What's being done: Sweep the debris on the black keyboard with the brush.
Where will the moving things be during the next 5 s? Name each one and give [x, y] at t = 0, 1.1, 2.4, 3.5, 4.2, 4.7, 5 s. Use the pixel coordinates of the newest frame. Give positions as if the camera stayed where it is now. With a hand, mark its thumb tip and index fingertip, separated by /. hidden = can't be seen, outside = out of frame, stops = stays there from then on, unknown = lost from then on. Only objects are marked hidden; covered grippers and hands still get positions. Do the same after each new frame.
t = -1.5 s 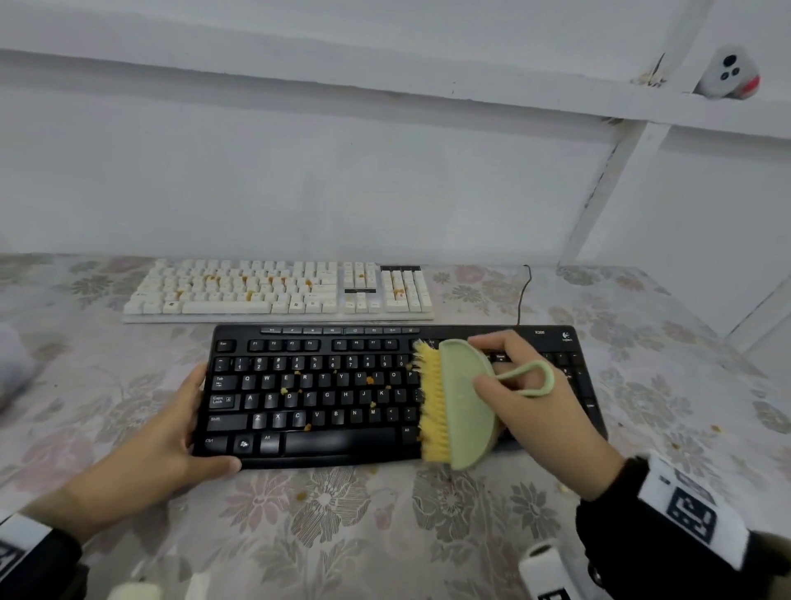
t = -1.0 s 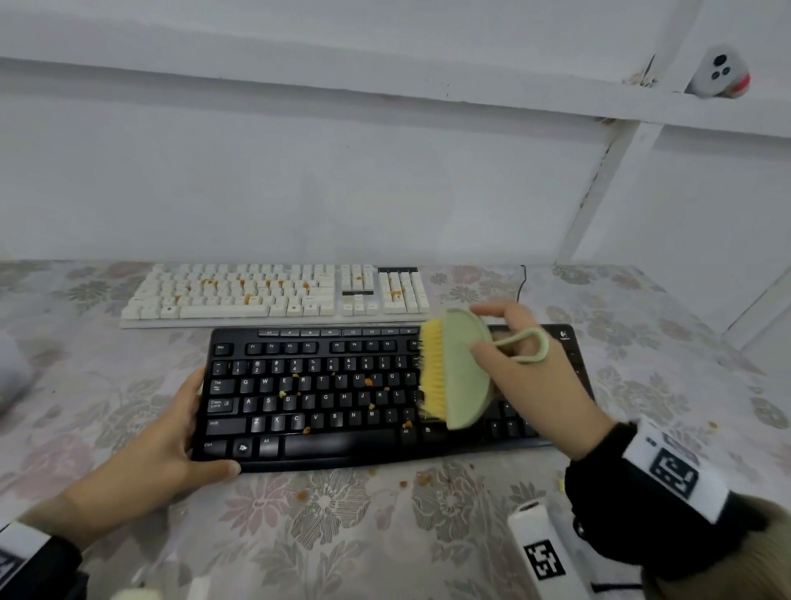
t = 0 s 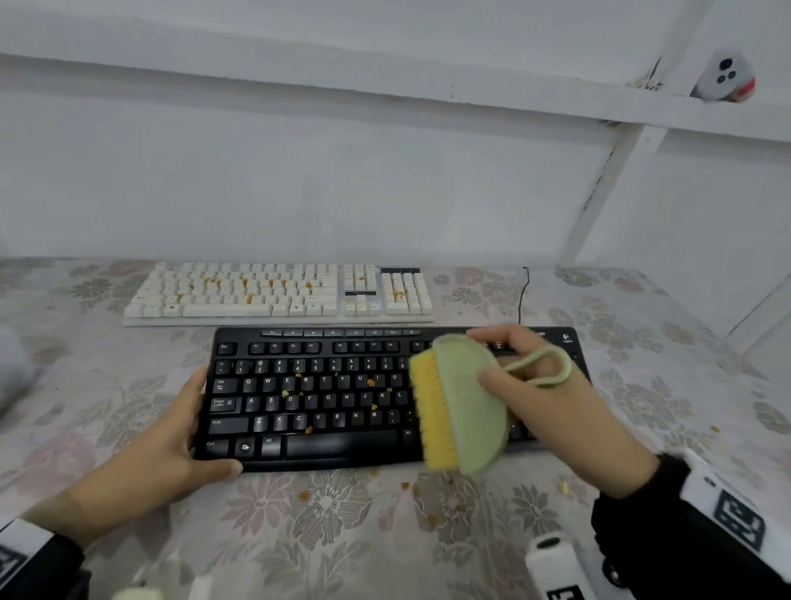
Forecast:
pale green hand brush with yellow bristles: [462, 402] [436, 423] [422, 430] [413, 418] [397, 415] [396, 378] [404, 429]
right hand: [477, 369]/[459, 344] [445, 394]/[427, 370] [429, 391]/[410, 368] [423, 392]/[410, 368] [406, 390]/[392, 368] [409, 349]/[400, 325] [410, 382]/[396, 366]

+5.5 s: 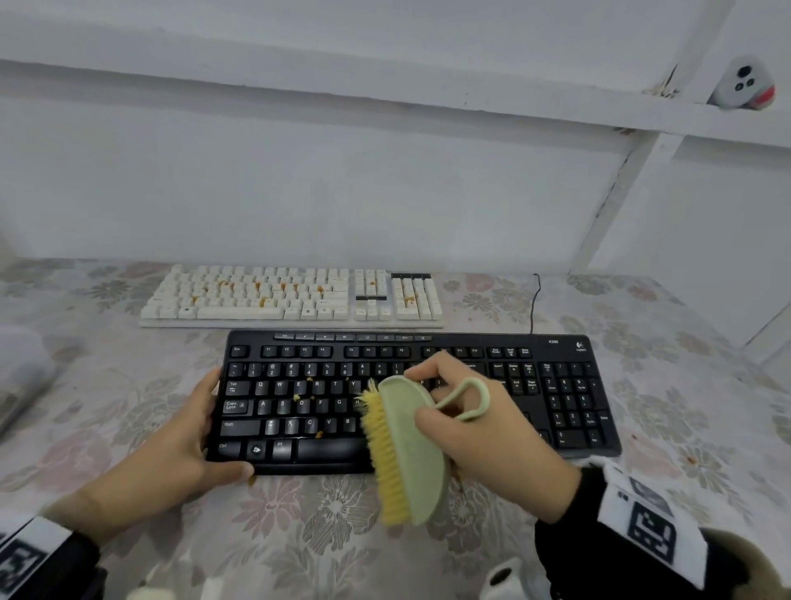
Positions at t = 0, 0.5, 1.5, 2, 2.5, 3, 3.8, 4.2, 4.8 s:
pale green hand brush with yellow bristles: [409, 448] [391, 432] [393, 379] [390, 356] [371, 440] [365, 446] [370, 379] [348, 443] [342, 437]
right hand: [415, 406]/[401, 389] [400, 401]/[386, 379] [404, 354]/[397, 326] [407, 334]/[399, 306] [378, 397]/[363, 378] [375, 407]/[360, 388] [386, 351]/[377, 323] [359, 410]/[347, 388] [354, 409]/[342, 382]

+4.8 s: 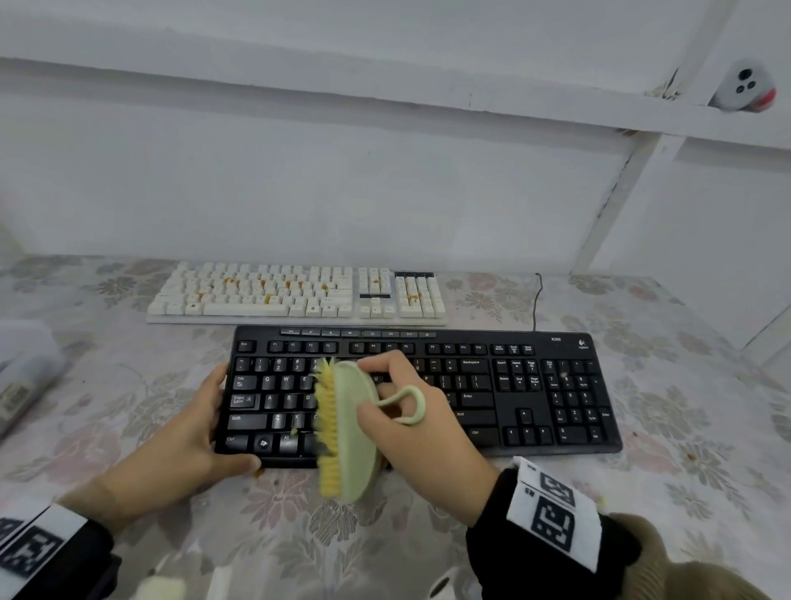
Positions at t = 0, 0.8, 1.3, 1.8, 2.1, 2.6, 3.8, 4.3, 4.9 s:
pale green hand brush with yellow bristles: [350, 429] [341, 438] [333, 437] [320, 394] [318, 447] [313, 434] [298, 391] [304, 344] [302, 348]
right hand: [361, 402]/[349, 376] [348, 389]/[336, 373] [340, 408]/[331, 388] [327, 367]/[321, 345] [316, 399]/[309, 382] [315, 404]/[306, 382] [303, 361]/[297, 337] [313, 328]/[309, 296] [310, 326]/[306, 298]

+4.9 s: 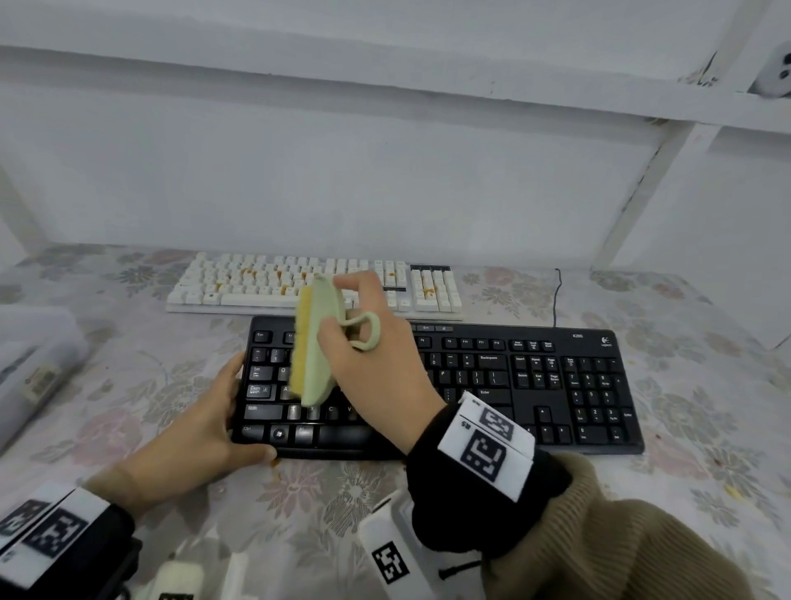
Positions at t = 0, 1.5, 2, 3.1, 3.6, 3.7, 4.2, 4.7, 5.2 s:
pale green hand brush with yellow bristles: [319, 340] [354, 321] [375, 335] [344, 313] [323, 314] [351, 318] [396, 313] [467, 320] [319, 328]
right hand: [327, 318]/[324, 290] [350, 307]/[376, 321] [369, 332]/[375, 340] [332, 297]/[327, 303] [329, 311]/[325, 315] [348, 309]/[348, 313] [401, 308]/[403, 313] [466, 306]/[466, 309] [311, 318]/[312, 321]

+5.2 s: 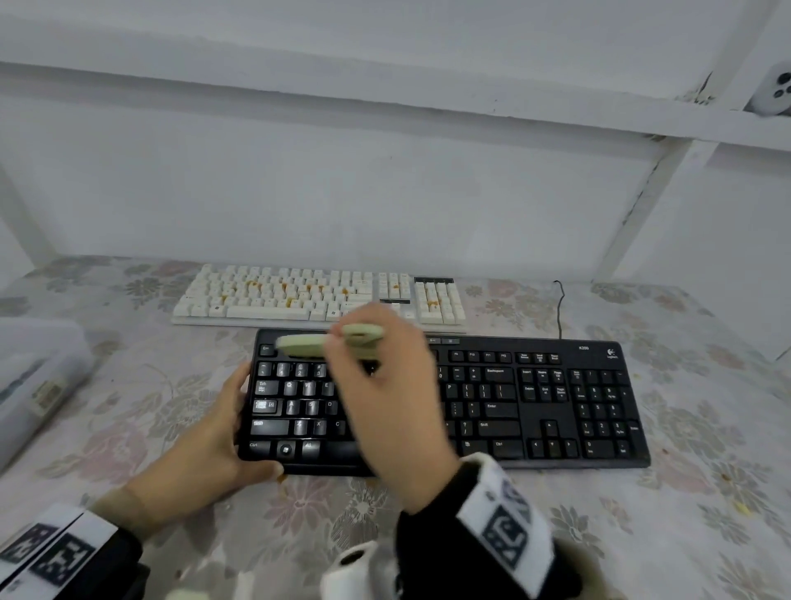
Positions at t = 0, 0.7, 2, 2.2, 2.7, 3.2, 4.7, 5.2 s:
pale green hand brush with yellow bristles: [330, 344] [335, 348] [453, 356] [498, 353] [532, 356] [614, 352] [339, 374] [351, 384]
right hand: [323, 334]/[324, 336] [321, 348]/[312, 348] [464, 354]/[470, 355] [497, 347]/[501, 350] [545, 350]/[554, 356] [624, 343]/[633, 350] [337, 377]/[331, 376] [359, 384]/[359, 378]

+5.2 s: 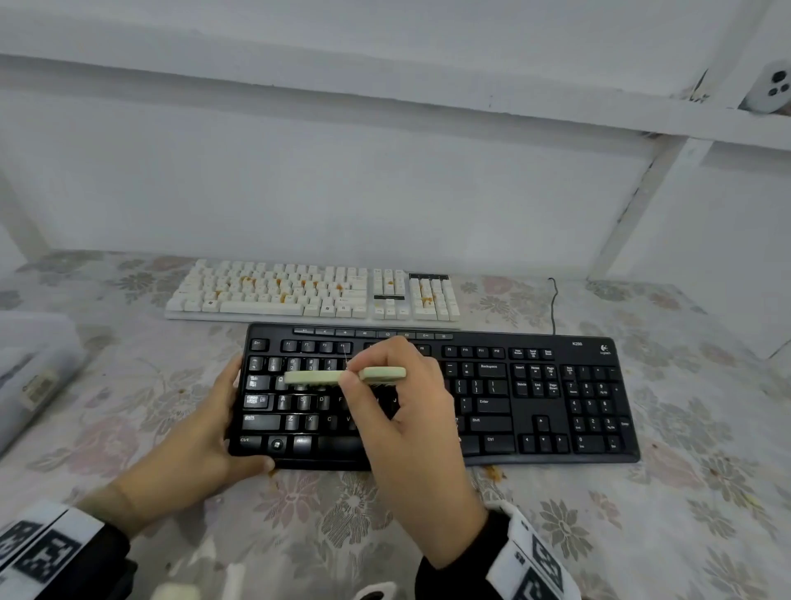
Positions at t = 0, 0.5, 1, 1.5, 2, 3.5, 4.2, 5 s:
pale green hand brush with yellow bristles: [340, 377] [426, 374] [459, 377] [522, 374] [550, 378] [669, 385] [420, 383] [319, 404]
right hand: [348, 377]/[348, 371] [425, 376]/[427, 371] [461, 377]/[468, 382] [527, 372]/[533, 371] [564, 373]/[575, 375] [692, 376]/[705, 380] [421, 387]/[423, 384] [309, 417]/[302, 411]

